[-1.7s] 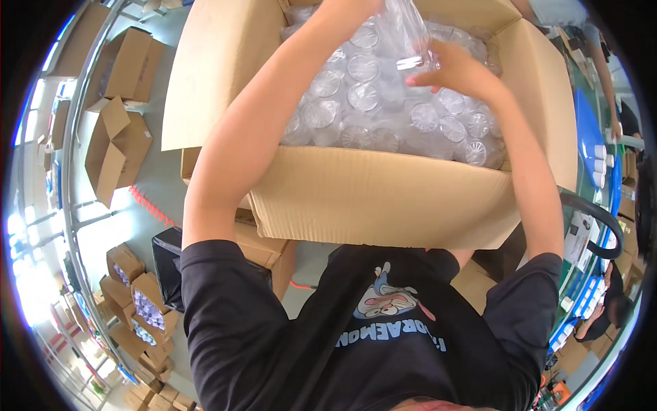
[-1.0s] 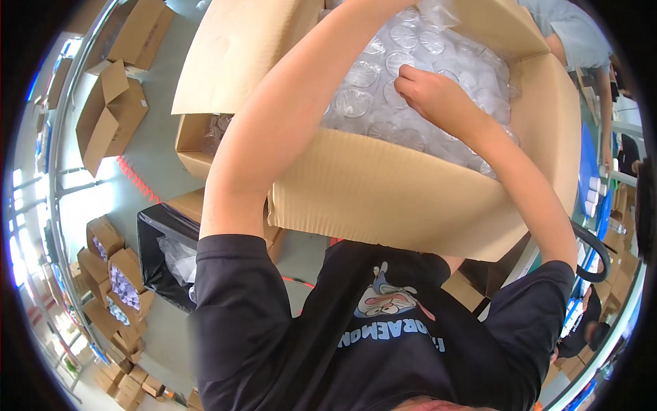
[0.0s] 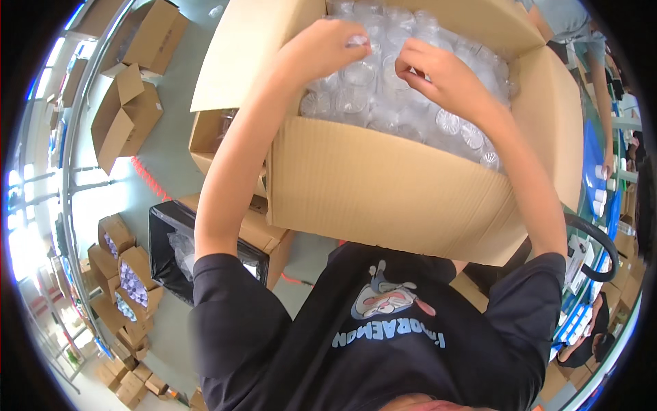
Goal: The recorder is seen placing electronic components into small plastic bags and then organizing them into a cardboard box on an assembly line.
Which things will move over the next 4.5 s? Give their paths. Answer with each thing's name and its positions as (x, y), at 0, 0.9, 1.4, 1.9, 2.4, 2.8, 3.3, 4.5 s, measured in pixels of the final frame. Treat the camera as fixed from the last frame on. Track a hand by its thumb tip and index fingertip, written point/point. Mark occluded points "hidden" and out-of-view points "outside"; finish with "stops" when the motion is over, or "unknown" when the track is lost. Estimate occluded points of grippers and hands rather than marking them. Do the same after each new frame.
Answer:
clear plastic bag: (356, 41) (375, 57) hidden hidden hidden hidden hidden hidden
clear plastic bag: hidden (401, 68) (403, 45) (428, 88) (377, 175) (401, 222) (385, 264) (244, 255)
clear plastic cup: hidden hidden (394, 46) (431, 89) (383, 172) (409, 220) (406, 250) (395, 263)
left hand: (368, 48)/(358, 45) (389, 71)/(383, 61) (405, 77)/(398, 20) (407, 120)/(410, 50) (359, 193)/(352, 175) (395, 250)/(382, 231) (376, 271)/(372, 260) (241, 247)/(234, 246)
right hand: (411, 71)/(414, 72) (422, 58)/(424, 63) (450, 34)/(444, 38) (446, 109)/(439, 41) (362, 212)/(384, 120) (420, 208)/(405, 181) (445, 224)/(418, 211) (398, 282)/(396, 206)

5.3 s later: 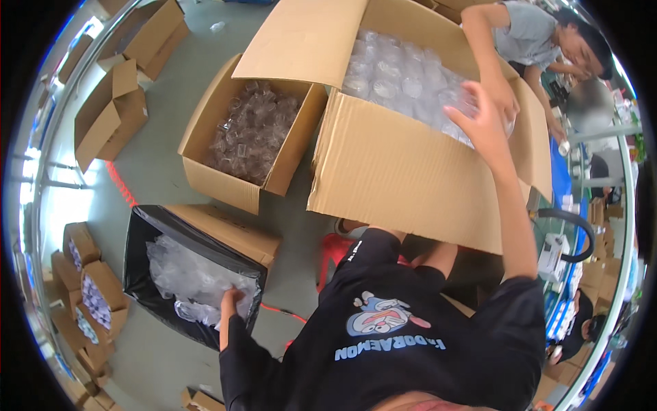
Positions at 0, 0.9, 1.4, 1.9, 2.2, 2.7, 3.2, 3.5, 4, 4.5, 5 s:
clear plastic bag: hidden hidden hidden hidden (379, 44) (394, 54) (389, 49) (385, 44) (389, 47) (406, 44) (372, 82)
left hand: (238, 291)/(233, 275) (229, 265)/(218, 265) (254, 257)/(238, 256) (255, 256)/(239, 254) (241, 215)/(225, 204) (375, 60)/(370, 59) (381, 48)/(380, 49) (394, 29)/(386, 26) (269, 129)/(274, 127) (305, 165)/(309, 164) (302, 183)/(270, 153)
right hand: (451, 111)/(465, 88) (396, 71)/(395, 69) (401, 45)/(406, 44) (395, 38)/(399, 41) (394, 39)/(396, 47) (400, 40)/(401, 49) (397, 51)/(388, 44) (396, 56)/(398, 54) (405, 41)/(420, 47) (415, 32)/(416, 39) (369, 59)/(364, 60)

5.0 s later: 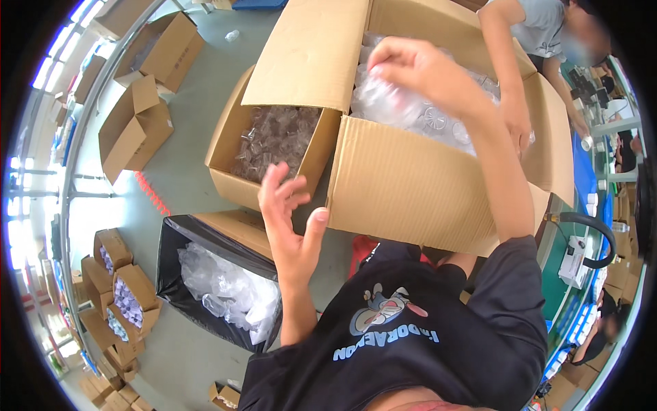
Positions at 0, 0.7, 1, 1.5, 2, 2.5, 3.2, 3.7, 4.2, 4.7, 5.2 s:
clear plastic bag: (385, 98) (273, 255) (275, 252) (274, 250) (274, 250) (265, 246) hidden hidden hidden hidden hidden
clear plastic bag: hidden hidden hidden (426, 94) (407, 80) (407, 84) (421, 68) (476, 182) (478, 280) (444, 281) (459, 274)
clear plastic cup: hidden hidden hidden hidden (406, 84) (404, 89) (421, 72) (478, 184) (478, 282) (443, 285) (452, 275)
left hand: (321, 201)/(288, 172) (280, 250)/(276, 254) (282, 246)/(277, 254) (280, 245)/(276, 252) (281, 244)/(278, 253) (272, 238)/(274, 246) (426, 73)/(405, 70) (462, 169)/(449, 177) (476, 269)/(466, 269) (454, 292)/(452, 280) (462, 270)/(460, 272)
right hand: (380, 74)/(376, 74) (414, 92)/(411, 90) (409, 81)/(414, 85) (412, 79)/(425, 84) (422, 72)/(427, 73) (421, 67)/(434, 74) (442, 41)/(449, 56) (515, 187)/(495, 163) (496, 287)/(485, 282) (451, 287)/(448, 281) (473, 292)/(462, 285)

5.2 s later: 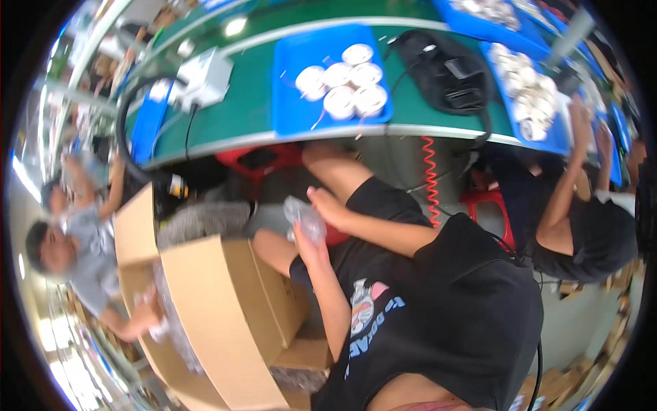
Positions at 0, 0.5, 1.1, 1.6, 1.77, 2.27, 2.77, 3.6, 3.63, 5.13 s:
clear plastic bag: (305, 217) (289, 198) (310, 193) (315, 332) (358, 375) outside (409, 379) (418, 330) (419, 334) hidden
clear plastic cup: (310, 223) (300, 202) (317, 195) (276, 246) (280, 260) (289, 269) (298, 264) (299, 262) (299, 262) (296, 221)
left hand: (298, 221)/(304, 212) (282, 205)/(287, 202) (292, 184)/(305, 190) (298, 329)/(305, 330) (341, 379)/(347, 379) outside (401, 359)/(394, 376) (412, 309)/(413, 310) (413, 315)/(414, 315) (362, 385)/(370, 378)
right hand: (311, 190)/(314, 201) (305, 214)/(301, 200) (319, 190)/(311, 189) (270, 220)/(269, 258) (269, 241)/(276, 268) (275, 265)/(290, 276) (284, 262)/(300, 268) (283, 263)/(298, 264) (282, 262)/(298, 263) (288, 219)/(291, 219)

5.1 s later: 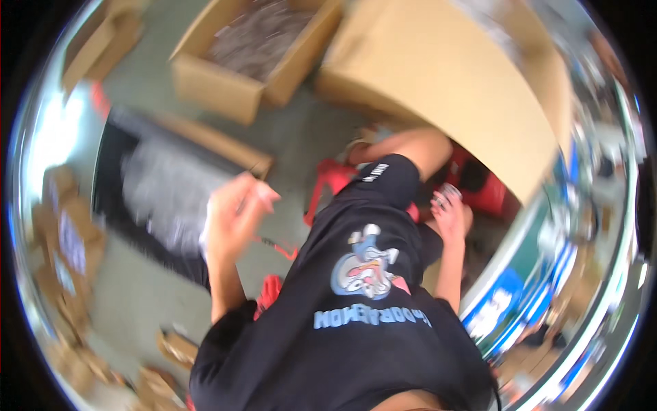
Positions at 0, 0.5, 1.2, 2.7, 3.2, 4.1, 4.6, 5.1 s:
clear plastic cup: (448, 197) (450, 236) (516, 166) (504, 200) (511, 233) (496, 251) (497, 246) (513, 245)
white cylindrical motor with wire: (503, 293) (503, 293) (501, 294) (500, 232) (508, 246) (494, 252) (495, 246) (510, 243)
left hand: (266, 188)/(268, 200) (430, 241)/(433, 225) (506, 167)/(507, 147) (485, 202)/(499, 189) (487, 242)/(508, 226) (477, 262)/(500, 243) (481, 261)/(492, 231) (498, 249)/(495, 226)
right hand: (458, 198)/(449, 191) (427, 244)/(449, 231) (498, 291)/(509, 292) (486, 234)/(504, 229) (497, 260)/(509, 242) (483, 267)/(496, 245) (493, 252)/(493, 241) (511, 264)/(506, 239)

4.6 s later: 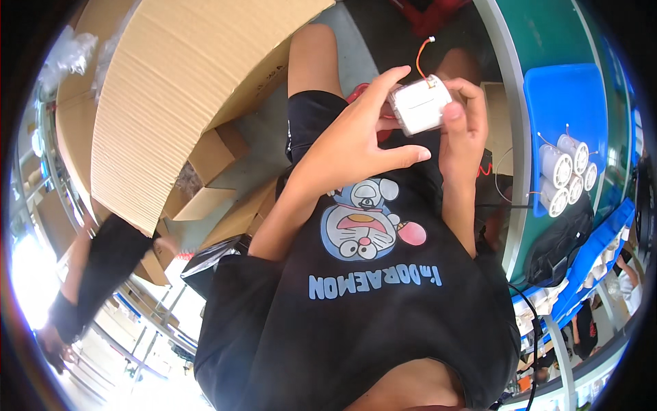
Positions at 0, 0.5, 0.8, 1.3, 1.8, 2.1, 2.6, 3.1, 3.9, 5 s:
clear plastic cup: (417, 107) (417, 85) (433, 93) (435, 96) (464, 97) (571, 68) hidden hidden (627, 120) (627, 120)
white cylindrical motor with wire: (421, 105) (420, 82) (436, 90) (438, 93) (468, 95) (574, 69) hidden hidden (627, 120) (627, 120)
left hand: (423, 146)/(409, 81) (419, 112)/(401, 72) (436, 129)/(410, 76) (405, 82)/(445, 94) (440, 89)/(476, 119) (419, 84)/(436, 109) (309, 103)/(331, 104) (211, 177)/(225, 162) (116, 69)/(107, 71) (316, 59)/(349, 94)
right hand: (444, 106)/(440, 82) (488, 99)/(444, 64) (445, 133)/(463, 68) (430, 148)/(488, 73) (463, 133)/(513, 77) (570, 87)/(601, 75) (615, 109)/(628, 124) unknown

